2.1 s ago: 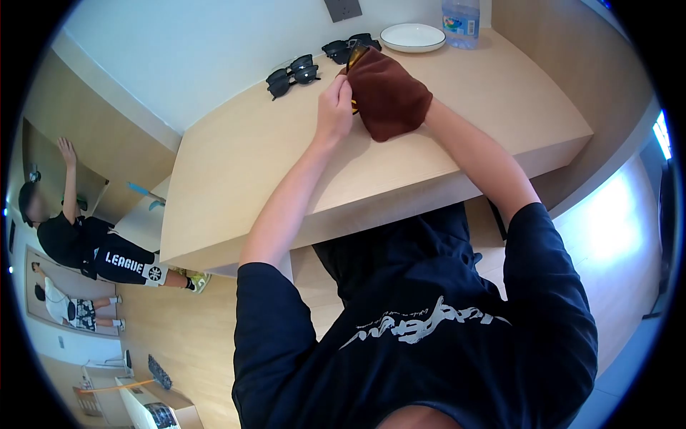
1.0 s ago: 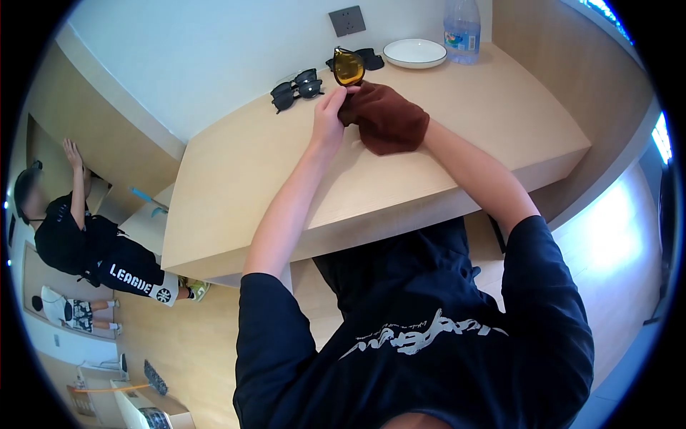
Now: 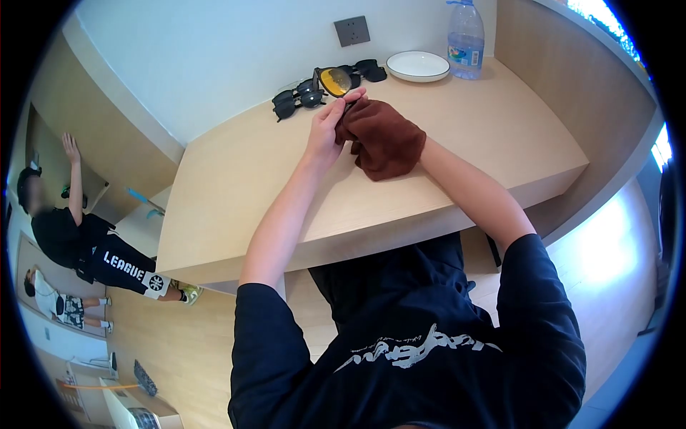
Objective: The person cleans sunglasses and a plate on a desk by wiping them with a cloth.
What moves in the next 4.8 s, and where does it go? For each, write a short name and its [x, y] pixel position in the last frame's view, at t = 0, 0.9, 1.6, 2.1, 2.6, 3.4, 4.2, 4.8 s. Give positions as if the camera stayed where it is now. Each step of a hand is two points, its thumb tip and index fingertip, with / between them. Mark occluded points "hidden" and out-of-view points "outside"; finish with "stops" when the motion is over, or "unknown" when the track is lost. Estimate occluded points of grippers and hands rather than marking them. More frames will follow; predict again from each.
brown cloth: [383, 138] [377, 138] [404, 114] [412, 99] [381, 109] [374, 110] [391, 103] [391, 106]
yellow-lensed sunglasses: [341, 92] [326, 102] [358, 113] [357, 122] [340, 112] [326, 103] [316, 104] [297, 111]
left hand: [339, 97]/[358, 92] [313, 99]/[327, 108] [343, 107]/[354, 123] [360, 126]/[353, 129] [346, 116]/[338, 118] [335, 112]/[327, 108] [317, 107]/[306, 103] [297, 110]/[291, 107]
right hand: [367, 150]/[357, 139] [362, 143]/[347, 133] [386, 116]/[382, 116] [396, 96]/[399, 86] [363, 120]/[357, 107] [349, 111]/[346, 104] [375, 107]/[373, 92] [372, 103]/[375, 99]

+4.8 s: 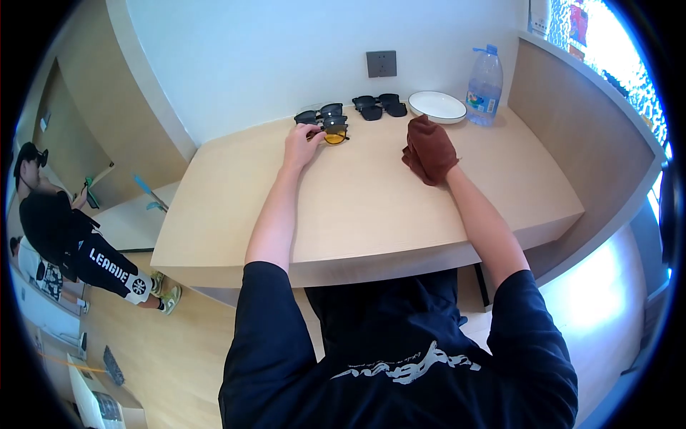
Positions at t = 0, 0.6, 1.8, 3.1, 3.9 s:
brown cloth: [430, 150] [430, 150] [439, 155] [415, 177] [412, 176]
black sunglasses: [383, 110] [383, 110] [386, 114] [373, 160] [374, 166]
left hand: [325, 135]/[319, 130] [323, 151]/[317, 132] [394, 126]/[390, 107] [367, 177]/[366, 164] [371, 177]/[372, 169]
right hand: [411, 144]/[414, 140] [413, 154]/[417, 142] [417, 159]/[428, 147] [391, 179]/[391, 160] [385, 185]/[393, 168]

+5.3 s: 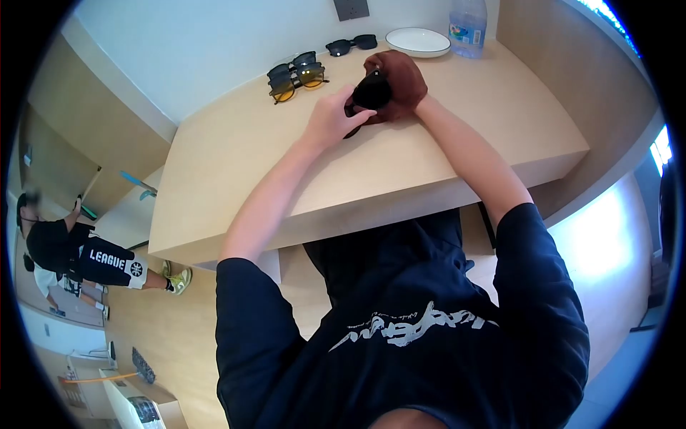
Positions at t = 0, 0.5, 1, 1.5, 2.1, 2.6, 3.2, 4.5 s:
brown cloth: [401, 84] [397, 94] [393, 93] [392, 95] [391, 97] [389, 94] [392, 95] [394, 102]
black sunglasses: [363, 101] [348, 96] [357, 95] [355, 95] [351, 95] [353, 95] [348, 91] [356, 98]
left hand: [372, 114]/[356, 100] [361, 93]/[361, 95] [360, 89]/[371, 97] [352, 86]/[366, 105] [346, 83]/[362, 107] [350, 85]/[363, 106] [336, 78]/[357, 101] [351, 86]/[363, 105]
right hand: [366, 105]/[374, 75] [377, 108]/[375, 95] [372, 111]/[362, 98] [379, 110]/[371, 98] [378, 116]/[379, 107] [368, 112]/[370, 95] [367, 113]/[368, 103] [359, 77]/[361, 71]

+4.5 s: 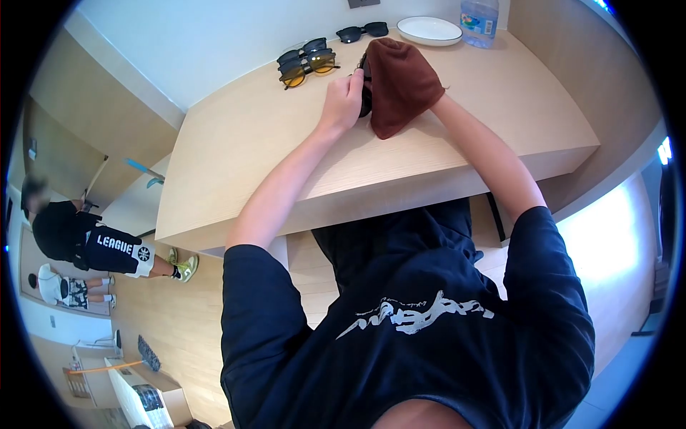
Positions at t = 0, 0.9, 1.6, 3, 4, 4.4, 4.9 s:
brown cloth: [401, 86] [400, 84] [421, 77] [385, 78] [397, 94] stops
black sunglasses: [364, 83] [356, 76] [371, 77] [342, 46] [335, 49] stops
left hand: [360, 71]/[371, 89] [349, 68]/[362, 90] [360, 60]/[380, 85] [341, 54]/[358, 48] [328, 48]/[350, 44] [327, 49]/[350, 44] [324, 47]/[345, 43]
right hand: [368, 62]/[370, 57] [373, 83]/[368, 67] [382, 67]/[385, 48] [361, 93]/[367, 76] [380, 98]/[366, 82] [370, 107]/[357, 99] [387, 111]/[381, 100]

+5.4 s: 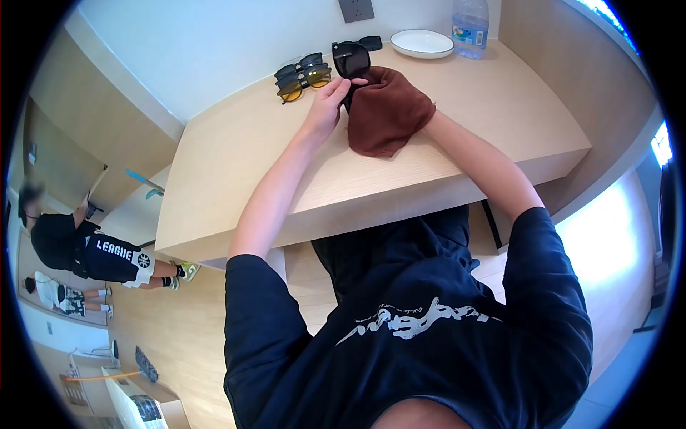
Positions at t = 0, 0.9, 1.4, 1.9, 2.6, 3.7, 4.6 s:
brown cloth: [388, 112] [397, 103] [395, 100] [409, 92] [409, 95] [478, 96] [457, 90]
black sunglasses: [350, 76] [353, 102] [346, 91] [308, 96] [308, 100] [297, 102] [297, 102]
black sunglasses: [361, 43] [361, 43] [361, 43] [361, 43] [361, 43] [361, 43] [368, 55]
left hand: [345, 79]/[363, 82] [357, 91]/[340, 72] [344, 106]/[343, 85] [310, 102]/[309, 86] [334, 108]/[330, 94] [390, 64]/[377, 47] [378, 55]/[385, 42]
right hand: [359, 91]/[349, 78] [374, 81]/[370, 74] [380, 81]/[375, 82] [391, 77]/[390, 77] [394, 74]/[390, 76] [465, 102]/[477, 106] [438, 68]/[431, 69]

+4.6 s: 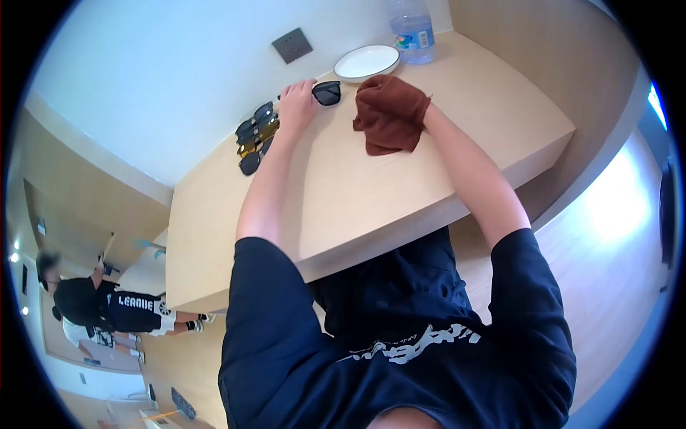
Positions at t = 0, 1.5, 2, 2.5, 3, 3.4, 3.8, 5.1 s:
brown cloth: [390, 113] [326, 135] [324, 145] [349, 134] [352, 124] [343, 117] [310, 146] [284, 178]
black sunglasses: [312, 93] [282, 133] [291, 143] [287, 137] [288, 137] [280, 136] [293, 138] [250, 127]
left hand: [312, 95]/[315, 80] [267, 148]/[260, 134] [273, 155]/[271, 137] [267, 153]/[262, 143] [272, 150]/[268, 144] [265, 148]/[265, 142] [279, 152]/[272, 145] [221, 138]/[234, 144]
right hand: [361, 97]/[358, 98] [299, 126]/[297, 123] [306, 171]/[312, 163] [327, 128]/[318, 116] [321, 113]/[317, 105] [330, 103]/[324, 91] [276, 137]/[275, 133] [266, 173]/[262, 171]

